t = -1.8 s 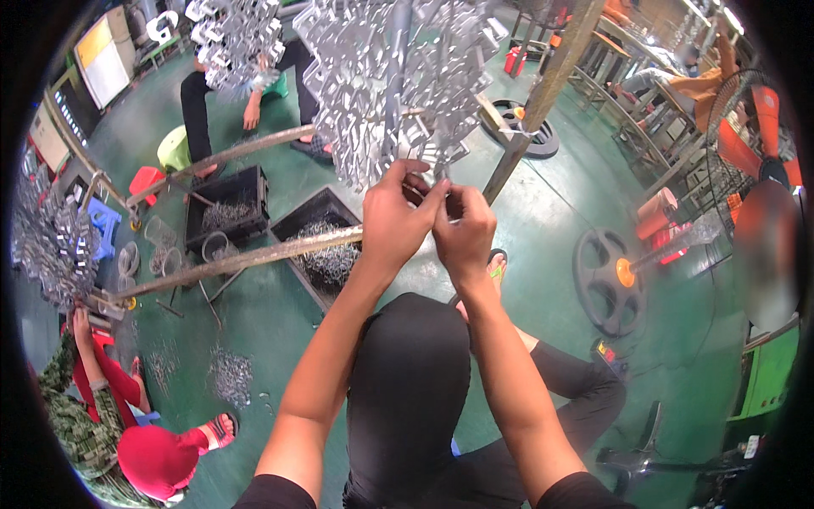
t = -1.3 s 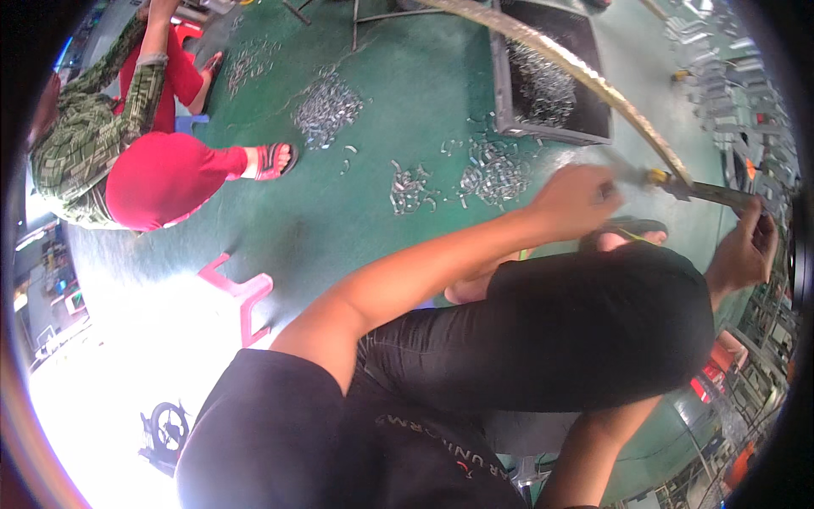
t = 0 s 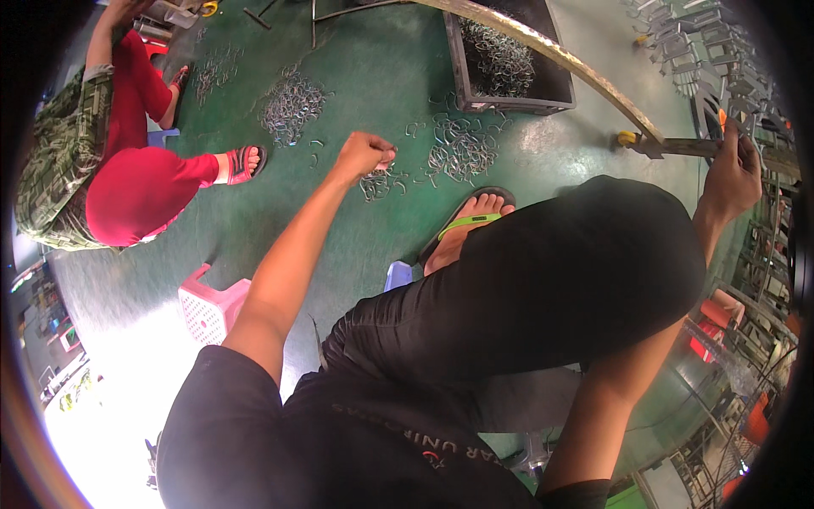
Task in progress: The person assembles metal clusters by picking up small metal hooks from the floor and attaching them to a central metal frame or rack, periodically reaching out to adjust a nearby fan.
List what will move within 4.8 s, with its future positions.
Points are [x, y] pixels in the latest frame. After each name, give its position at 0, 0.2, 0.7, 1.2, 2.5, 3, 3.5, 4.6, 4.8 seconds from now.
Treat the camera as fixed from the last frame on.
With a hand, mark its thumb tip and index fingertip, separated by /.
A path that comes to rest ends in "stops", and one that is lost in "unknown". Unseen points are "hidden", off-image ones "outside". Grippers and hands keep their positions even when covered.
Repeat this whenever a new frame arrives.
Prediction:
handful of small metal hooks: [387, 155] [384, 169] [384, 156] [444, 154] [697, 71] [708, 93] [716, 74] [718, 111] [746, 147]
chain of silver metal brackets: hidden hidden hidden hidden [734, 88] [736, 121] [731, 112] [744, 142] [735, 135]
left hand: [393, 154]/[393, 150] [383, 177]/[383, 169] [388, 164]/[384, 166] [449, 148]/[446, 143] [701, 78]/[689, 64] [710, 102]/[699, 86] [719, 83]/[707, 71] [712, 118]/[709, 110] [740, 156]/[742, 147]
right hand: [729, 121]/[731, 132] [726, 120]/[729, 130] [723, 120]/[730, 133] [708, 114]/[726, 127] [710, 81]/[721, 90] [717, 143]/[725, 145] [715, 130]/[715, 132] [720, 157]/[727, 171] [707, 161]/[721, 170]

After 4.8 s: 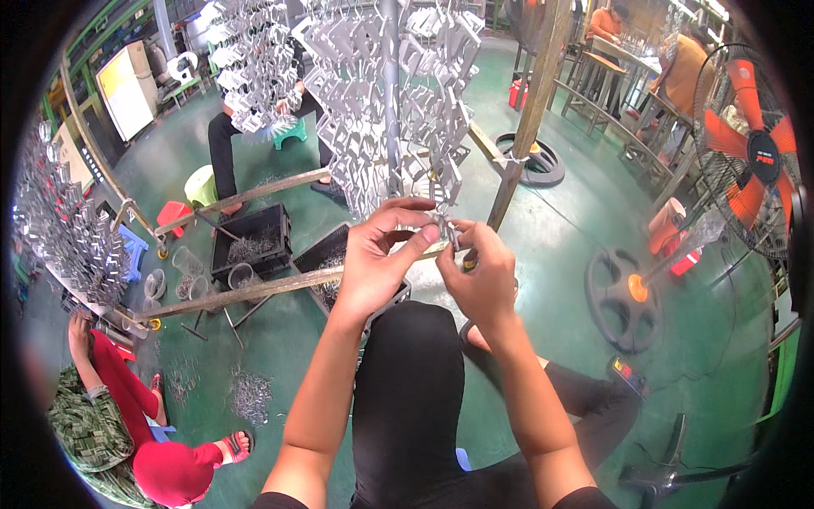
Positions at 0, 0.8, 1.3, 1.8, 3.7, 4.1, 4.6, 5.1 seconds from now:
handful of small metal hooks: [435, 221] [410, 221] [418, 200] [415, 192] [435, 226] [443, 222] [438, 218] [428, 237]
chain of silver metal brackets: [446, 210] [423, 201] [460, 191] [490, 209] [450, 188] [448, 194] [439, 197] [434, 198]
left hand: [434, 234]/[434, 225] [407, 229]/[408, 225] [419, 207]/[416, 203] [423, 195]/[419, 192] [430, 226]/[429, 223] [440, 225]/[434, 219] [439, 227]/[435, 225] [430, 244]/[424, 240]
right hand: [449, 249]/[461, 240] [417, 236]/[426, 215] [466, 237]/[468, 234] [492, 274]/[495, 270] [455, 205]/[457, 203] [453, 204]/[456, 202] [444, 213]/[450, 200] [439, 223]/[443, 216]

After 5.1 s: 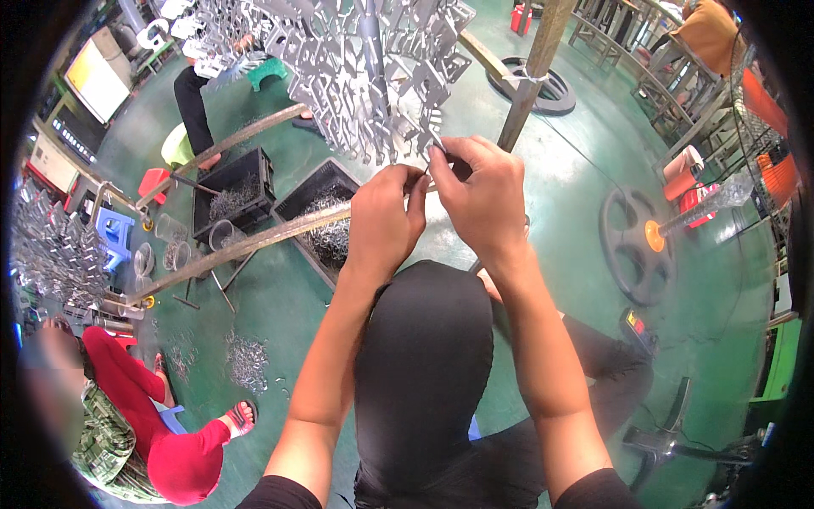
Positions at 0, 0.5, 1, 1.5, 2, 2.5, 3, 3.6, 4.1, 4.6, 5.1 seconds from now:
handful of small metal hooks: [425, 173] [420, 178] [404, 148] [428, 124] [432, 131] [445, 141] [447, 134] [447, 131] [462, 138] [466, 131] hidden
chain of silver metal brackets: [430, 125] [427, 137] [433, 131] [435, 125] [443, 137] [458, 147] [467, 154] [460, 155] hidden hidden hidden
left hand: [428, 182]/[420, 177] [417, 184]/[411, 181] [404, 156]/[402, 152] [425, 133]/[428, 125] [426, 139]/[427, 134] [441, 145]/[438, 141] [443, 140]/[435, 142] [448, 138]/[438, 138] [457, 153]/[462, 140] [461, 149]/[459, 138] [455, 145]/[457, 132]
right hand: [439, 155]/[443, 146] [437, 157]/[442, 148] [442, 151]/[445, 145] [440, 152]/[445, 154] [459, 160]/[464, 146] [468, 166]/[477, 152] [475, 169]/[484, 156] [474, 179]/[479, 166] [459, 101]/[478, 104] [487, 101]/[495, 109] [492, 106]/[505, 115]

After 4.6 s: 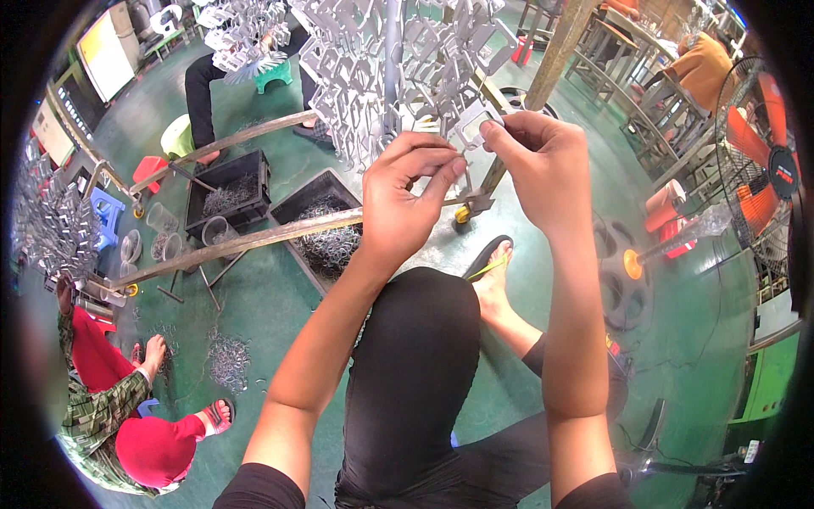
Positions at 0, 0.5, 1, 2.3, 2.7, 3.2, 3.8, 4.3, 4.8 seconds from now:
orange pedestal fan: [712, 219] [712, 219] [712, 219] [712, 219] [712, 219] [712, 219] [712, 219] [718, 197] [715, 201]
left hand: [458, 168]/[457, 158] [453, 164]/[456, 152] [376, 133]/[382, 127] [358, 132]/[351, 147] [348, 123]/[344, 136] [373, 147]/[366, 154] [377, 170]/[373, 173] [351, 180]/[348, 183] [338, 185]/[330, 194]
right hand: [486, 127]/[492, 135] [491, 132]/[500, 141] [686, 329]/[685, 330] [615, 350]/[616, 350] [623, 357]/[621, 358] [608, 358]/[627, 352] [568, 305]/[579, 294] [578, 297]/[584, 294] [579, 294]/[585, 294]

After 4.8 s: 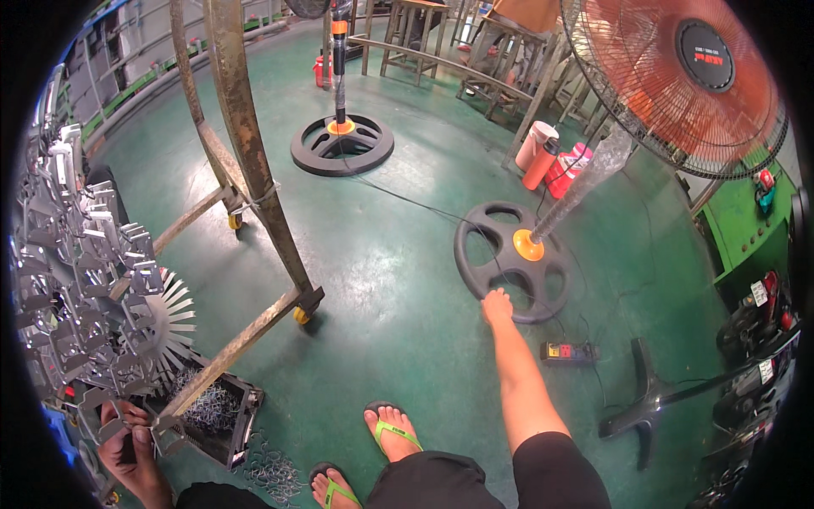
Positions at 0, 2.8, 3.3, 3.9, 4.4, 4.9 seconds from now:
orange pedestal fan: [613, 153] [653, 186] [655, 187] [643, 198] stops
right hand: [486, 302]/[493, 296] [512, 319]/[528, 316] [510, 318]/[526, 317] [487, 314]/[505, 301] [270, 382]/[243, 340] [220, 413]/[196, 352]

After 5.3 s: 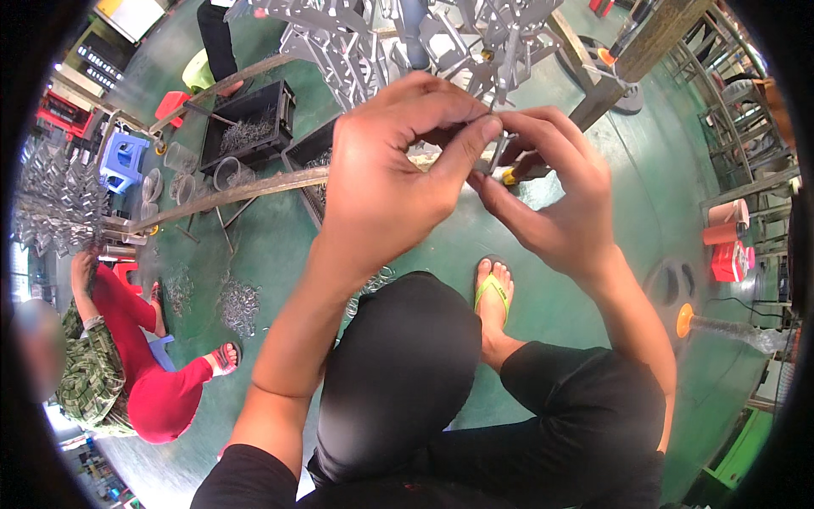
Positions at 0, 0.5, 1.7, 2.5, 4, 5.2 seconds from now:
small curved metal hook: hidden hidden hidden [378, 309] [356, 310] [497, 150]
left hand: [483, 135]/[482, 122] [424, 154]/[414, 125] [433, 318]/[425, 304] [332, 336]/[321, 325] [346, 314]/[345, 317] [479, 156]/[459, 169]
right hand: [483, 179]/[496, 117] [469, 156]/[477, 103] [471, 277]/[471, 270] [380, 312]/[377, 307] [359, 308]/[358, 312] [491, 180]/[509, 161]

